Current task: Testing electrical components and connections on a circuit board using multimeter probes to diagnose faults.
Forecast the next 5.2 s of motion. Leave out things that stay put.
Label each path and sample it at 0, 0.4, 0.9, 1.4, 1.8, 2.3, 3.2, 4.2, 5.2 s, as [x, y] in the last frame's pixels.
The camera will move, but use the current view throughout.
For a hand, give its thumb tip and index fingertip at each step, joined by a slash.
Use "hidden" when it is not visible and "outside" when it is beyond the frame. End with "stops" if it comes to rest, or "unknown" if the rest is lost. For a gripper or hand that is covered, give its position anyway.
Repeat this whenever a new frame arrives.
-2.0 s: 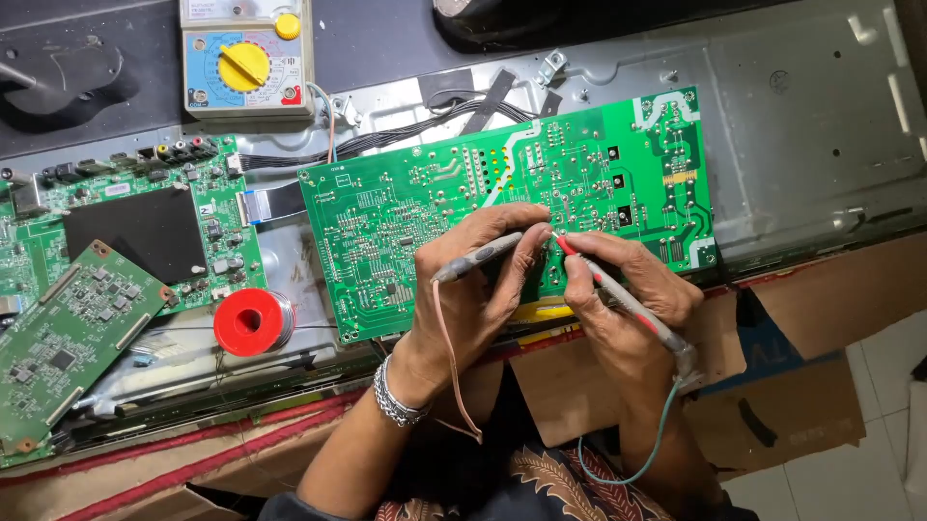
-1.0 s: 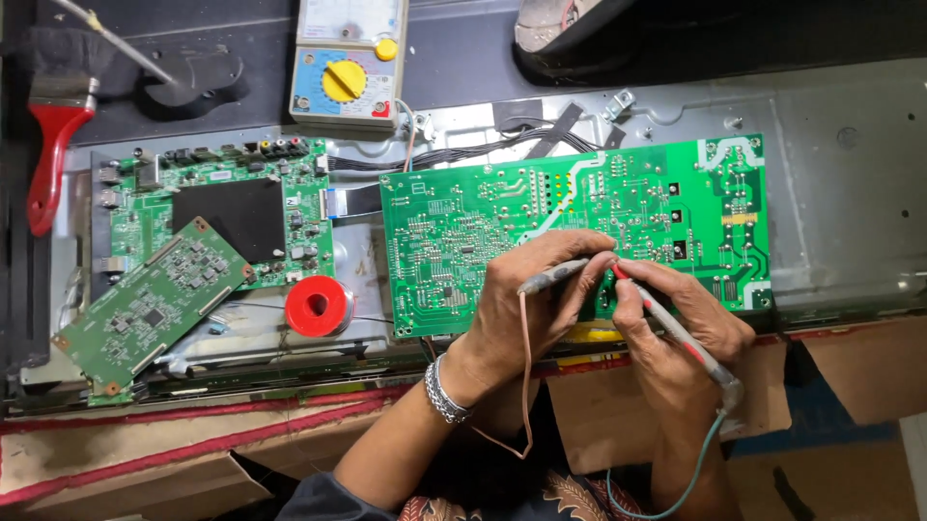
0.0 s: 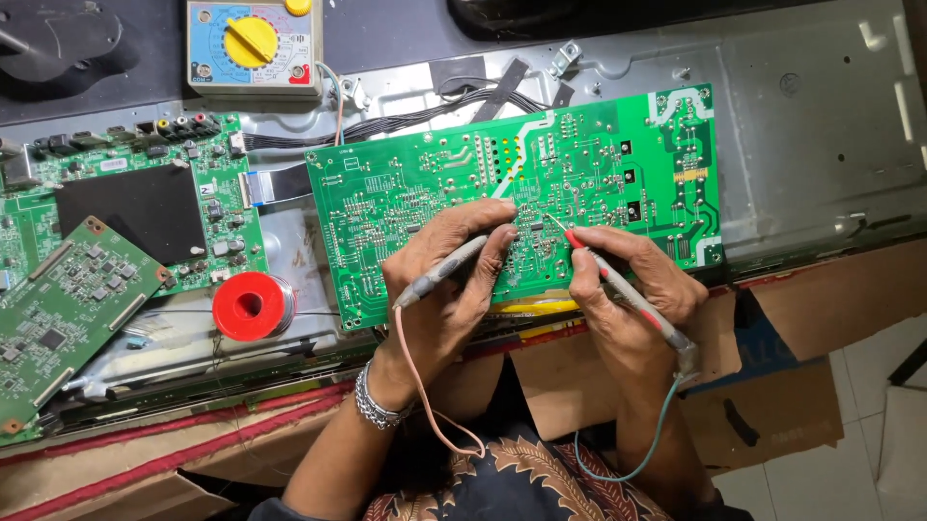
gray multimeter probe with pink lead: [449, 263] [450, 268] [454, 272] [464, 281] [496, 336] [506, 325] stops
red-tipped multimeter probe with teal lead: [627, 291] [627, 290] [626, 287] [639, 262] [665, 235] [652, 239] [650, 232] [651, 235] [693, 274]
left hand: [512, 229]/[511, 214] [512, 233]/[512, 216] [514, 235]/[514, 217] [521, 240]/[520, 222] [500, 241]/[514, 224] [520, 231]/[508, 233] stops
right hand: [576, 243]/[579, 235] [575, 243]/[577, 232] [577, 243]/[578, 233] [584, 225]/[584, 196] [593, 192]/[579, 194] [571, 201]/[569, 204] [569, 193]/[569, 204] [568, 195]/[567, 207] [637, 216]/[634, 210]

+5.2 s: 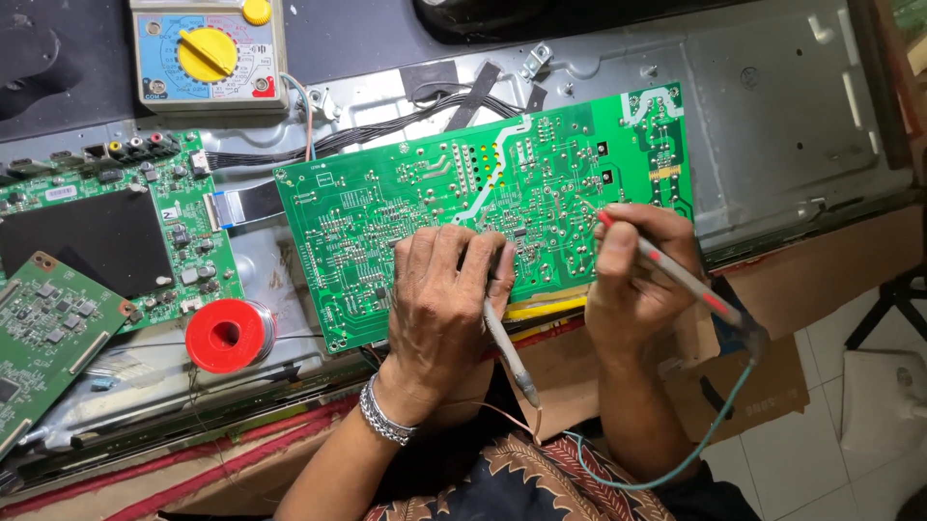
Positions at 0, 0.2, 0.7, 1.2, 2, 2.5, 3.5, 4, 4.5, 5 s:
gray multimeter probe with pink lead: [503, 339] [504, 341] [418, 381] [357, 370] [340, 376] [338, 378] [342, 376] stops
red-tipped multimeter probe with teal lead: [678, 274] [752, 300] [721, 265] [717, 275] [716, 278] [715, 284] [712, 278] stops
left hand: [506, 242]/[498, 246] [512, 246]/[500, 245] [417, 269]/[436, 241] [331, 283]/[307, 225] [307, 288]/[283, 246] [311, 290]/[281, 247] [311, 286]/[287, 247] stops
right hand: [620, 219]/[616, 213] [745, 248]/[740, 222] [720, 210]/[694, 186] [717, 223]/[695, 190] [713, 227]/[696, 194] stops

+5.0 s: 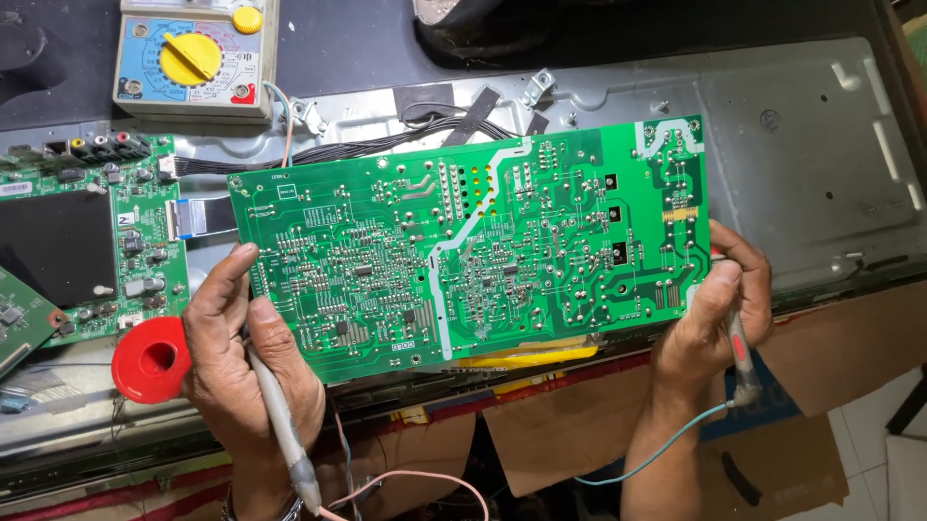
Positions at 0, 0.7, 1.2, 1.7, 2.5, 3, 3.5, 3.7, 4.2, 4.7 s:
large green power supply circuit board: [474, 249] [476, 249] [475, 252] [477, 253] [473, 255] [465, 260] stops
red-tipped multimeter probe with teal lead: [734, 333] [738, 338] [737, 336] [737, 337] [736, 337] [600, 339] [578, 337] [582, 333] [571, 332] [563, 331]
right hand: [731, 269]/[710, 235] [729, 270]/[712, 236] [729, 269]/[711, 235] [731, 272]/[711, 237] [733, 271]/[710, 237] [559, 284]/[553, 255] [539, 286]/[524, 263] [545, 284]/[532, 261] [534, 289]/[519, 263] [525, 289]/[507, 262]

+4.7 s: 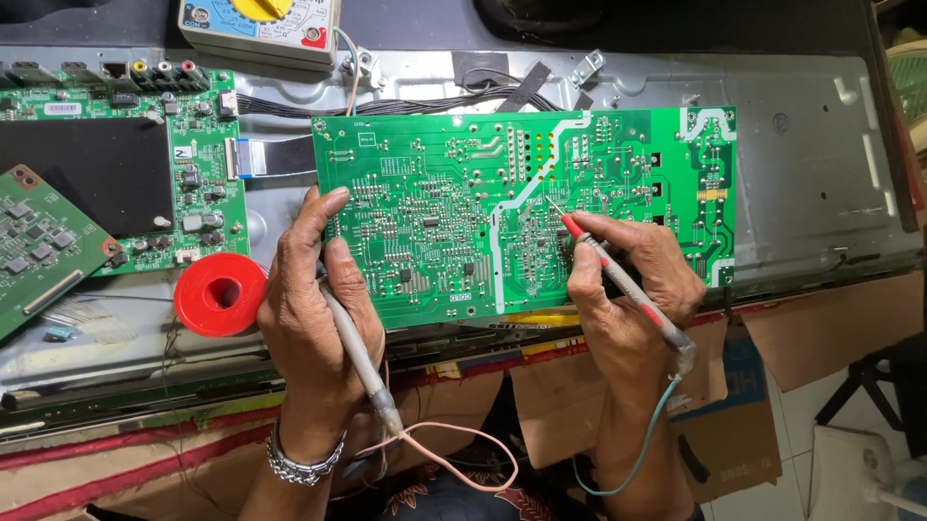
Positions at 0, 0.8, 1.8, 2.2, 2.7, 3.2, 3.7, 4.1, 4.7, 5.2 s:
large green power supply circuit board: [527, 217] [527, 216] [542, 210] [547, 204] stops
gray multimeter probe with pink lead: [356, 349] [359, 348] [363, 344] [367, 341] [377, 343] [443, 293] [461, 223] [483, 231] [485, 232] [493, 228]
red-tipped multimeter probe with teal lead: [626, 282] [631, 294] [784, 275] [765, 275] [763, 274] [750, 298] [678, 277] [670, 283] stops
left hand: [329, 246]/[338, 201] [331, 243]/[343, 202] [341, 244]/[356, 206] [345, 237]/[358, 203] [355, 235]/[359, 194] [531, 200]/[523, 206] [553, 211]/[553, 195] [556, 230]/[544, 208] [562, 228]/[546, 213] [566, 225]/[547, 211]
right hand: [590, 244]/[576, 218] [595, 255]/[577, 239] [794, 242]/[798, 212] [767, 240]/[766, 209] [763, 239]/[764, 209] [723, 250]/[741, 221] [621, 230]/[604, 228] [614, 236]/[599, 232] stops

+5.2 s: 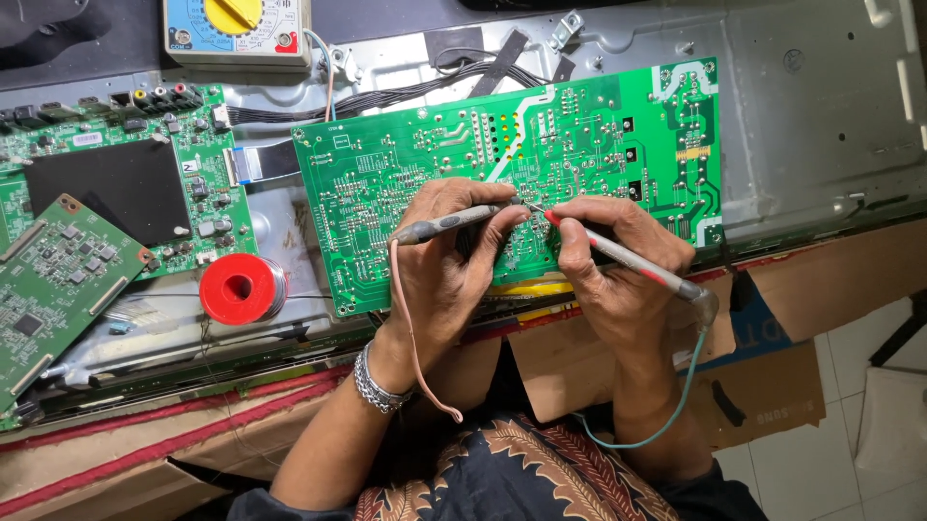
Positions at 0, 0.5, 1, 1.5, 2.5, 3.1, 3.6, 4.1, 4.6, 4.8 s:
gray multimeter probe with pink lead: [455, 220] [451, 219] [452, 220] [457, 225] [426, 242] [352, 289] [320, 295] [336, 306] [330, 314] [336, 313]
red-tipped multimeter probe with teal lead: [626, 256] [625, 254] [635, 249] [629, 249] [769, 266] [766, 224] [758, 229] [753, 229] [750, 234] [754, 241]
left hand: [524, 211]/[504, 199] [522, 209]/[507, 199] [522, 213]/[508, 204] [522, 211]/[510, 203] [517, 211]/[504, 200] [432, 234]/[414, 220] [361, 236]/[352, 230] [370, 244]/[367, 230] stops
right hand: [568, 217]/[560, 213] [561, 216]/[557, 214] [569, 208]/[566, 209] [566, 207]/[560, 208] [763, 203]/[748, 175] [754, 172]/[743, 151] [749, 181]/[740, 157] stops

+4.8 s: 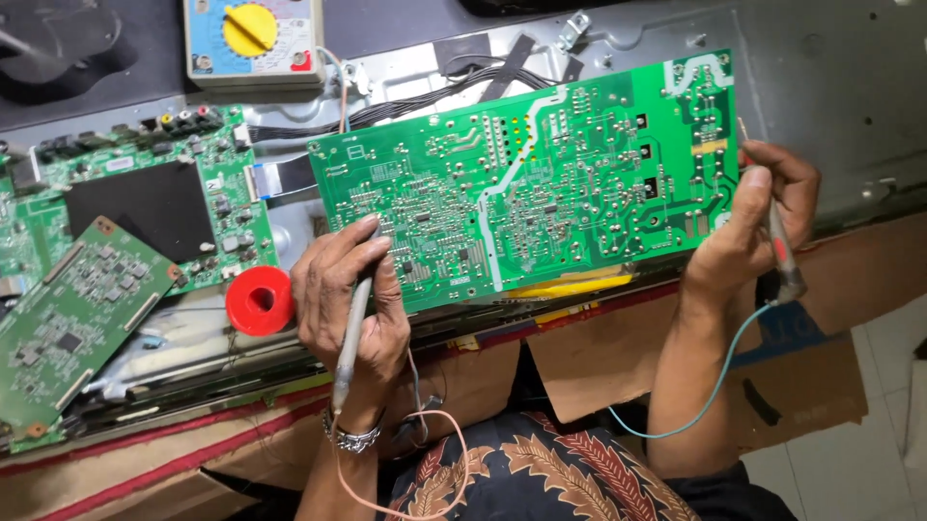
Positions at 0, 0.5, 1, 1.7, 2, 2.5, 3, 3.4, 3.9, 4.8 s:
red-tipped multimeter probe with teal lead: [776, 234] [776, 232] [777, 232] [774, 228] [774, 228] [773, 227] [775, 229] [775, 228] [775, 227] [672, 275]
right hand: [763, 175]/[753, 153] [762, 179]/[753, 154] [765, 178]/[755, 153] [759, 180]/[752, 157] [763, 180]/[750, 155] [761, 180]/[752, 154] [761, 180]/[753, 155] [761, 180]/[752, 154] [761, 180]/[752, 154] [612, 230]/[600, 212]

